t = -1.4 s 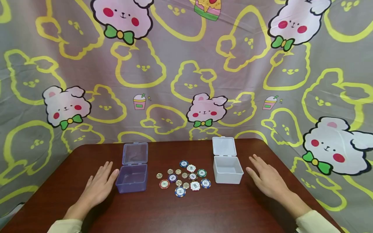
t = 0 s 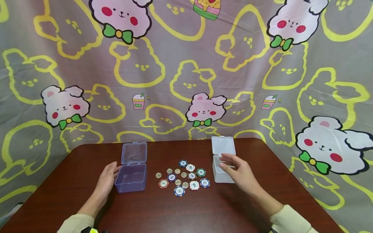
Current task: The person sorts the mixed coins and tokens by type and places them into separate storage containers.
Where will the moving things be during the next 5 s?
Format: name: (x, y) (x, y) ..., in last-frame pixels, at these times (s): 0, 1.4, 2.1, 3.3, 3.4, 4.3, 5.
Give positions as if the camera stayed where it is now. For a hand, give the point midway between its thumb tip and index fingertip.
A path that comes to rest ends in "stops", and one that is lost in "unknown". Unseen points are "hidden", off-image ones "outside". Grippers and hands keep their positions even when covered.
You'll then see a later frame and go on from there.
right hand: (220, 160) (195, 171) (188, 179) (184, 187) stops

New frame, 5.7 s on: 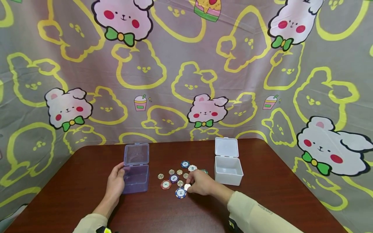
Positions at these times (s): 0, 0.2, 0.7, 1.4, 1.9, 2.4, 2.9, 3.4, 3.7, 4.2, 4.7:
gold coin: (187, 187) (187, 187) (186, 187) (186, 186) (186, 186) (180, 183) (168, 181) (158, 175) (150, 174) (144, 174) hidden
right hand: (188, 189) (188, 189) (187, 187) (188, 186) (188, 186) (182, 183) (170, 181) (159, 175) (152, 175) (145, 174) (149, 175)

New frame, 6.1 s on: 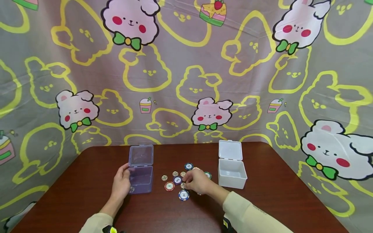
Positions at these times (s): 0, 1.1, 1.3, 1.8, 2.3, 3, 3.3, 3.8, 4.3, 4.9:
gold coin: (183, 185) (183, 185) (183, 185) (183, 186) (183, 186) (183, 186) (183, 186) (183, 187) (178, 184) (170, 180)
right hand: (184, 186) (183, 188) (184, 188) (184, 188) (184, 187) (184, 187) (184, 187) (184, 187) (179, 184) (172, 180)

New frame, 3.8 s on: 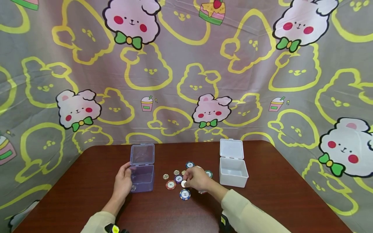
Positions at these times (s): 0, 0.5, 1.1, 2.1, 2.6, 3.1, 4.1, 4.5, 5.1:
gold coin: (184, 184) (179, 181) (172, 177) (157, 175) (152, 175) (148, 175) hidden hidden hidden
right hand: (185, 184) (180, 181) (173, 177) (159, 176) (153, 176) (151, 176) (162, 176) (170, 177) (182, 178)

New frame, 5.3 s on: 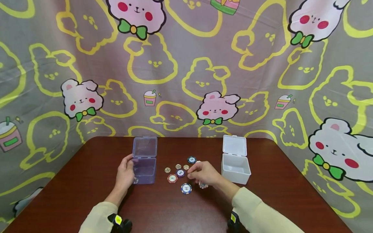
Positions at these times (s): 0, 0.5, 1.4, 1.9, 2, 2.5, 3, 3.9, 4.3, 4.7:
right hand: (188, 176) (195, 176) (198, 173) (194, 173) stops

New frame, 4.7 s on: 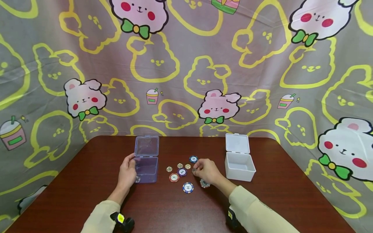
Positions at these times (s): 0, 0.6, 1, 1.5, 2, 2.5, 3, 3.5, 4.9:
gold coin: (194, 172) (191, 171) (182, 171) (173, 168) (162, 166) (156, 164) (149, 175) stops
right hand: (194, 172) (191, 170) (184, 170) (174, 167) (164, 166) (157, 165) (162, 164) (174, 165) (186, 167)

